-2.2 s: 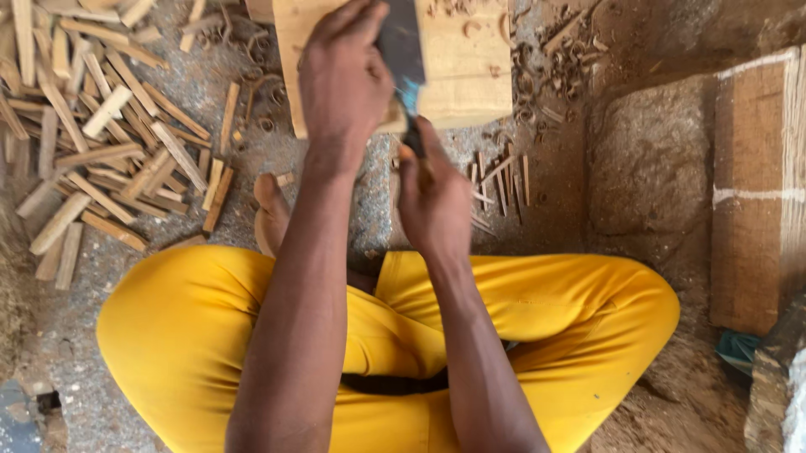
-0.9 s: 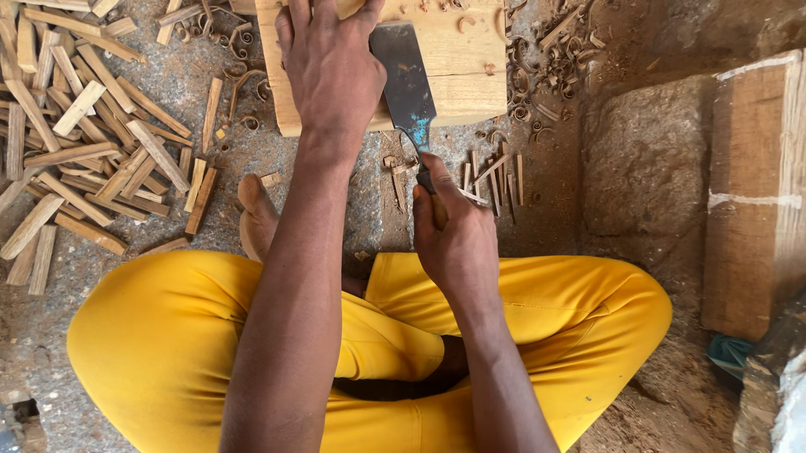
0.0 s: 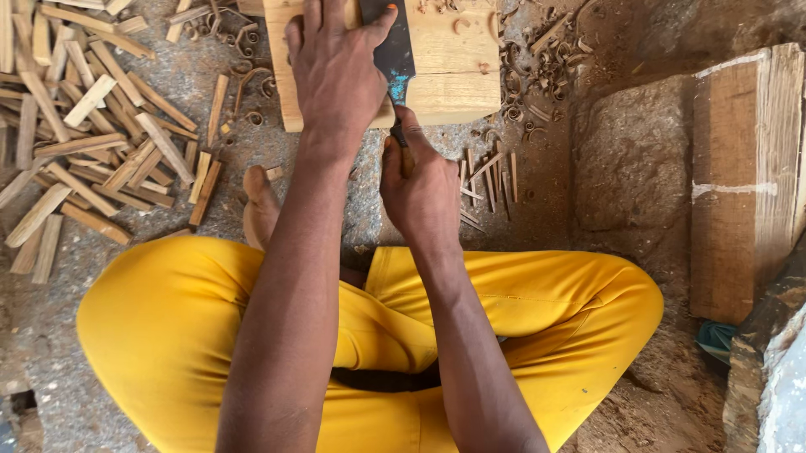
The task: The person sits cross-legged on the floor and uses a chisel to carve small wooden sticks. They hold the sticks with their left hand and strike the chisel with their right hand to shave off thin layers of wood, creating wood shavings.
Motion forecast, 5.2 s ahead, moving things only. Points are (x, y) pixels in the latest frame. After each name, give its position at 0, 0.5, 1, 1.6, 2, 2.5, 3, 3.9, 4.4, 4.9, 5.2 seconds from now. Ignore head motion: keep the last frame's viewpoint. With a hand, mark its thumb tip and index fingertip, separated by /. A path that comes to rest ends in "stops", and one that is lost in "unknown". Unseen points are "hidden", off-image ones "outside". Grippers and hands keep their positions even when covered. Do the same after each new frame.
wide chisel with wooden handle: (398, 91) (440, 147) (435, 153) (431, 143) (420, 121) (419, 88) (479, 179) (565, 189) (597, 180) (496, 172) (480, 174)
thin carved wooden stick: hidden (395, 41) hidden hidden hidden hidden hidden (458, 131) hidden hidden hidden
left hand: (356, 63)/(384, 15) (383, 49)/(386, 18) (378, 44)/(381, 18) (357, 53)/(384, 17) (366, 54)/(387, 10) (357, 53)/outside (388, 16)/(390, 5) (474, 139)/(468, 121) (484, 167)/(485, 164) (178, 29)/(172, 21) (117, 49)/(117, 39)
right hand: (395, 142)/(406, 108) (440, 193)/(449, 171) (430, 205)/(442, 177) (429, 195)/(438, 168) (423, 179)/(425, 150) (413, 141)/(420, 110) (471, 225)/(480, 198) (585, 236)/(562, 224) (611, 227)/(576, 219) (524, 216)/(492, 212) (515, 212)/(477, 220)

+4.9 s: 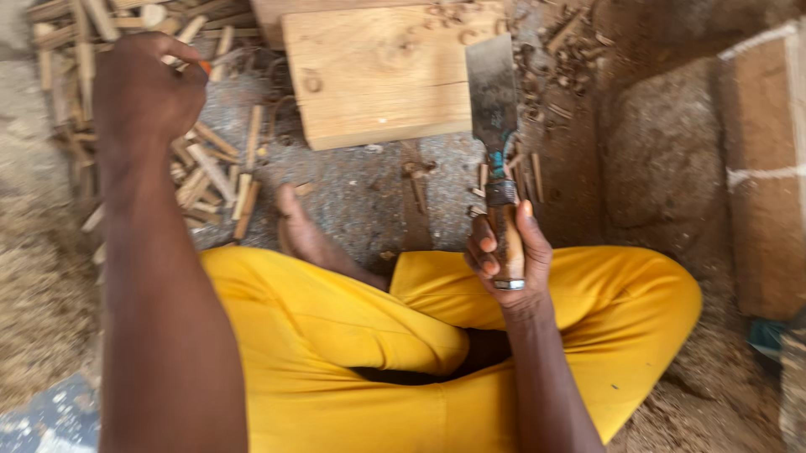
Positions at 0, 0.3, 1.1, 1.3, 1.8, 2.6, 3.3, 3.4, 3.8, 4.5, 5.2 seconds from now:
wide chisel with wooden handle: (497, 161) (482, 165) (469, 166) (469, 166) (468, 165) (477, 167) (474, 191) (472, 193) (464, 170) (465, 177) (472, 191)
rough wooden stick: hidden hidden hidden hidden (217, 82) (311, 20) outside outside (551, 2) (575, 11) (381, 29)
bunch of curled wood shavings: (451, 18) (451, 18) (451, 18) (451, 18) (451, 18) (451, 18) (451, 18) (489, 3) (552, 58) stops
left hand: (201, 57)/(197, 50) (167, 81)/(166, 72) (212, 141)/(212, 131) (212, 134)/(213, 123) (209, 90)/(216, 72) (326, 14)/outside (436, 16)/(435, 25) outside/(454, 2) (557, 37)/(548, 5) (581, 31)/(565, 23) (381, 31)/outside
right hand: (530, 205)/(496, 201) (520, 201)/(481, 211) (490, 190)/(455, 174) (488, 189)/(455, 175) (485, 188)/(454, 174) (493, 190)/(463, 178) (459, 225)/(466, 206) (458, 232)/(458, 213) (448, 243)/(456, 226) (439, 239)/(445, 230) (450, 226)/(454, 212)

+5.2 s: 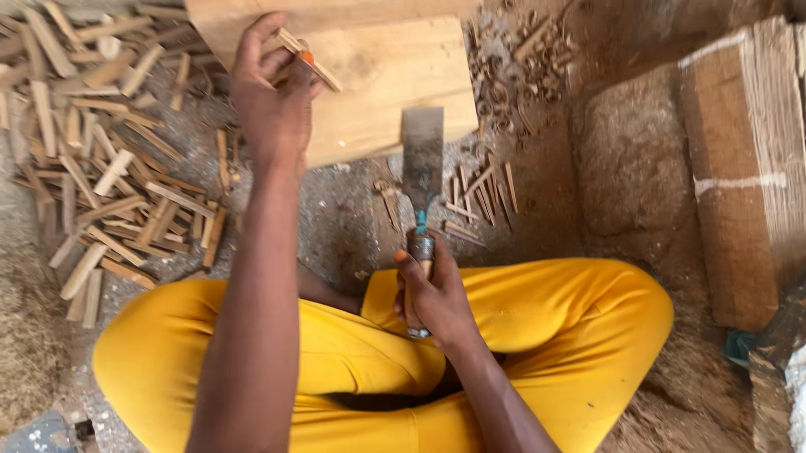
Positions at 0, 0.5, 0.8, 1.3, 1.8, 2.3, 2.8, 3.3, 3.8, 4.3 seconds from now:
wide chisel with wooden handle: (421, 218) (419, 217) (417, 214) (419, 213) (419, 200) (412, 194) (408, 194) (389, 201) (384, 197) (383, 196)
rough wooden stick: (311, 60) (296, 54) (335, 57) (334, 62) (326, 55) (330, 64) (340, 60) stops
left hand: (311, 64)/(285, 20) (307, 53)/(296, 41) (350, 102)/(338, 79) (334, 103)/(339, 67) (340, 109)/(338, 83) (341, 115)/(336, 96) (331, 104)/(341, 84) (334, 112)/(344, 85) stops
right hand: (398, 256)/(405, 239) (396, 254)/(404, 239) (396, 250)/(403, 237) (397, 248)/(406, 233) (412, 259)/(432, 216) (414, 256)/(439, 206) (400, 249)/(419, 203) (388, 255)/(400, 213) stops

